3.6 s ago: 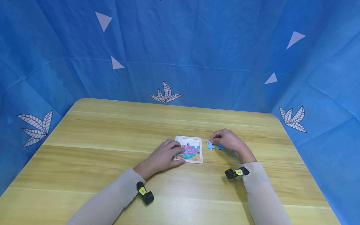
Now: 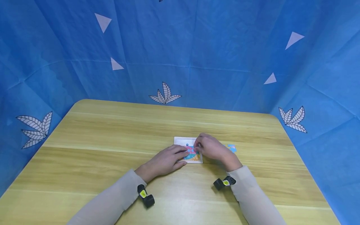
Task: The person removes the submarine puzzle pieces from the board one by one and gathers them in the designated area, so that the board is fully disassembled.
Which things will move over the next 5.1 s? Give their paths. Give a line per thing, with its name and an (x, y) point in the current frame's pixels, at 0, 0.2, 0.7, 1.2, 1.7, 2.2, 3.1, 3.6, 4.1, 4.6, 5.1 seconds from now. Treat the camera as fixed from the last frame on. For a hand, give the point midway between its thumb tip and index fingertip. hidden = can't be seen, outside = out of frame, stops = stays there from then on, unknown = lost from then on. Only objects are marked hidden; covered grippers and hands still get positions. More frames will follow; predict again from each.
pink and blue edge puzzle piece: (196, 150) (196, 150) (196, 150) (196, 150) (195, 150) (195, 149) (195, 148) (195, 147) (201, 148) (215, 149) (227, 153)
right hand: (196, 148) (196, 146) (197, 146) (197, 147) (193, 147) (194, 146) (195, 145) (196, 144) (202, 143) (216, 144) (227, 148)

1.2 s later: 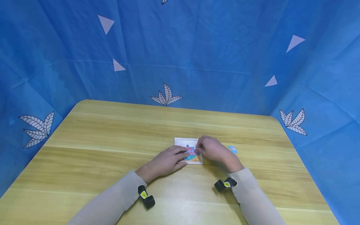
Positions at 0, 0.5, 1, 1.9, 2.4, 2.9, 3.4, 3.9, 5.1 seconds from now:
pink and blue edge puzzle piece: (196, 151) (196, 151) (196, 151) (196, 150) (195, 149) (202, 149) (216, 150) (227, 155) (237, 160)
right hand: (198, 149) (194, 148) (195, 147) (195, 146) (196, 145) (203, 145) (217, 145) (228, 150) (237, 156)

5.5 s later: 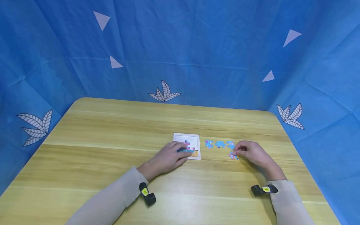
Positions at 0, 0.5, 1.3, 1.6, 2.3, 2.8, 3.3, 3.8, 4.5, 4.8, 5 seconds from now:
right hand: (234, 152) (233, 148) (213, 146) (204, 144) (189, 141) (187, 142) (186, 141) (187, 140) (188, 140) (190, 138) (191, 137)

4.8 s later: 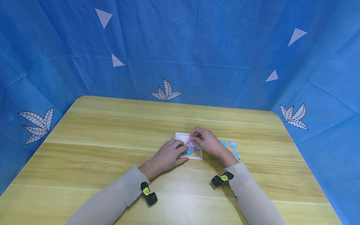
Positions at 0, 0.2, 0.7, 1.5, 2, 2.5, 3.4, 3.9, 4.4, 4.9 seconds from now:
mostly pink puzzle piece: (190, 143) (191, 144) (199, 146) (214, 150) (221, 150) (224, 152) (226, 154) stops
right hand: (191, 138) (193, 137) (201, 139) (214, 142) (221, 143) (224, 145) (225, 148) stops

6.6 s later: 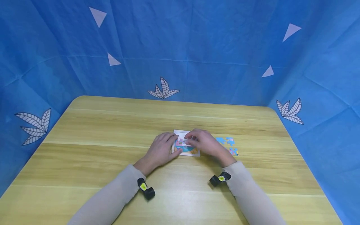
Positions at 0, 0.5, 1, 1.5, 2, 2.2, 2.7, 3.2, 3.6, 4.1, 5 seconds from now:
blue, pink and yellow puzzle piece: (179, 142) (179, 142) (179, 143) (179, 142) (179, 142) (179, 142) (181, 141) (192, 142) (202, 143) (210, 143) (211, 149)
right hand: (186, 140) (182, 139) (181, 140) (182, 140) (182, 140) (183, 139) (185, 137) (196, 138) (205, 139) (212, 140) (212, 146)

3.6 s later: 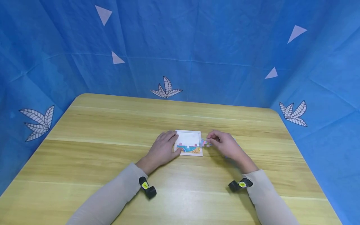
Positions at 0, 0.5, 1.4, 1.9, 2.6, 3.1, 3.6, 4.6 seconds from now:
blue, pink and yellow puzzle piece: (204, 143) (212, 143) (213, 150) (214, 150) (212, 151) hidden hidden hidden
left hand: (181, 142) (181, 142) (181, 141) (181, 141) (187, 148) (189, 152) stops
right hand: (208, 139) (215, 140) (215, 147) (215, 146) (205, 142) (196, 144) stops

